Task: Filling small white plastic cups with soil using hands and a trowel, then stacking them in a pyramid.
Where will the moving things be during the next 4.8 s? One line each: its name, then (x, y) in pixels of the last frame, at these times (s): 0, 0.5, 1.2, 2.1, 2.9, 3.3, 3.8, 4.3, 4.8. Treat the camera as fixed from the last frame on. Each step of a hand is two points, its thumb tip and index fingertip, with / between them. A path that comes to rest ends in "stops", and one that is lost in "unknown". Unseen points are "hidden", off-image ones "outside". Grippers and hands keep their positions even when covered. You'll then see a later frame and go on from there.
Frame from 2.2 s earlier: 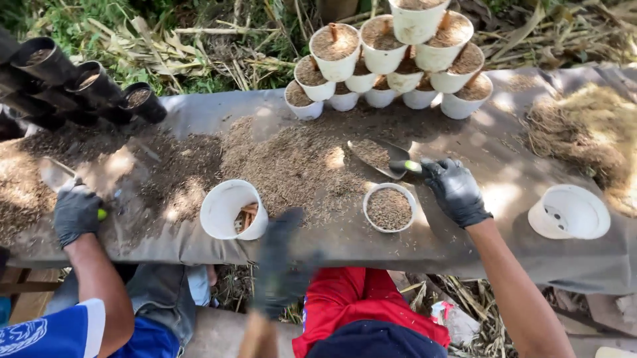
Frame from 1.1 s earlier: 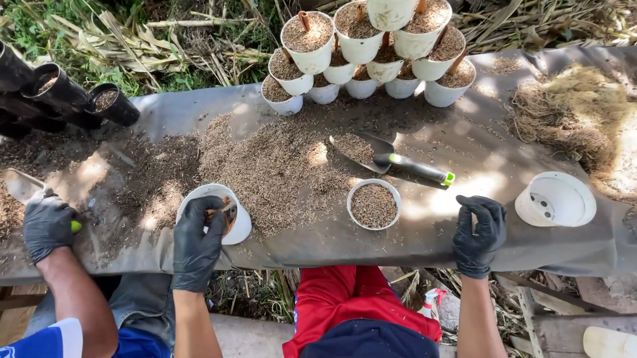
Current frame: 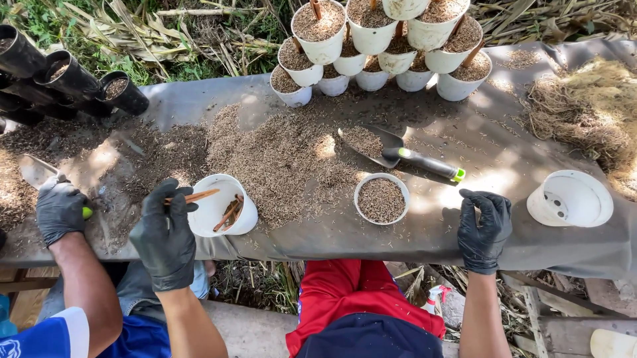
brown stick cutting: (194, 197) (358, 195) (412, 198) (393, 191) (388, 192) stops
left hand: (178, 195)/(175, 184) (372, 201)/(356, 192) (390, 222)/(365, 176) (397, 225)/(369, 176) (397, 226)/(370, 175) (398, 225)/(370, 175) (397, 225)/(369, 175) (396, 227)/(368, 179) (388, 233)/(380, 203)
right hand: (469, 195)/(465, 191) (460, 199)/(461, 189) (398, 198)/(400, 194) (378, 194)/(382, 194) (377, 198)/(381, 193) (371, 196)/(376, 193) (373, 195)/(379, 191) (388, 199)/(393, 180) (391, 228)/(391, 209)

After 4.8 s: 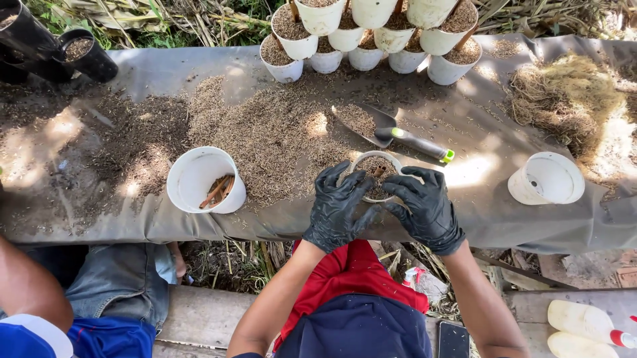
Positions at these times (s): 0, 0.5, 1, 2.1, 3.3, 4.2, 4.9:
left hand: (381, 209)/(374, 179) (380, 208)/(370, 168) (379, 200)/(376, 161) (376, 216)/(378, 185) (380, 203)/(373, 161) (373, 203)/(370, 166) (371, 206)/(367, 189)
right hand: (383, 204)/(383, 186) (381, 199)/(384, 175) (385, 193)/(381, 163) (381, 212)/(381, 185) (384, 189)/(379, 158) (387, 192)/(378, 163) (387, 210)/(387, 187)

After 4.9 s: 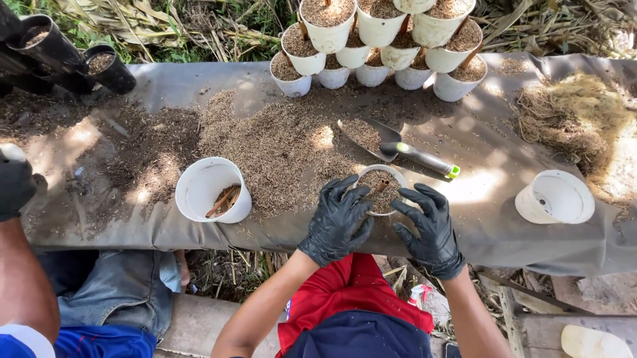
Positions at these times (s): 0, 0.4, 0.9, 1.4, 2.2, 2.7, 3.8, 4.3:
left hand: (375, 220)/(371, 203) (377, 219)/(378, 207) (377, 219)/(377, 197) (375, 218)/(371, 188) (378, 205)/(375, 172) (380, 210)/(377, 178) (379, 220)/(373, 196) (377, 217)/(372, 201)
right hand: (391, 225)/(392, 202) (383, 221)/(382, 206) (379, 219)/(380, 202) (380, 220)/(382, 202) (395, 208)/(383, 175) (390, 209)/(381, 179) (384, 219)/(388, 197) (383, 216)/(389, 203)

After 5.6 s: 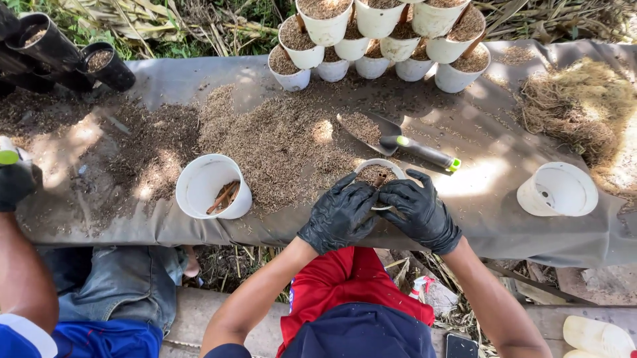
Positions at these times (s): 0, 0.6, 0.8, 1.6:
right hand: (376, 213)/(378, 195) (379, 214)/(384, 181) (384, 213)/(385, 172) (387, 216)/(387, 191)

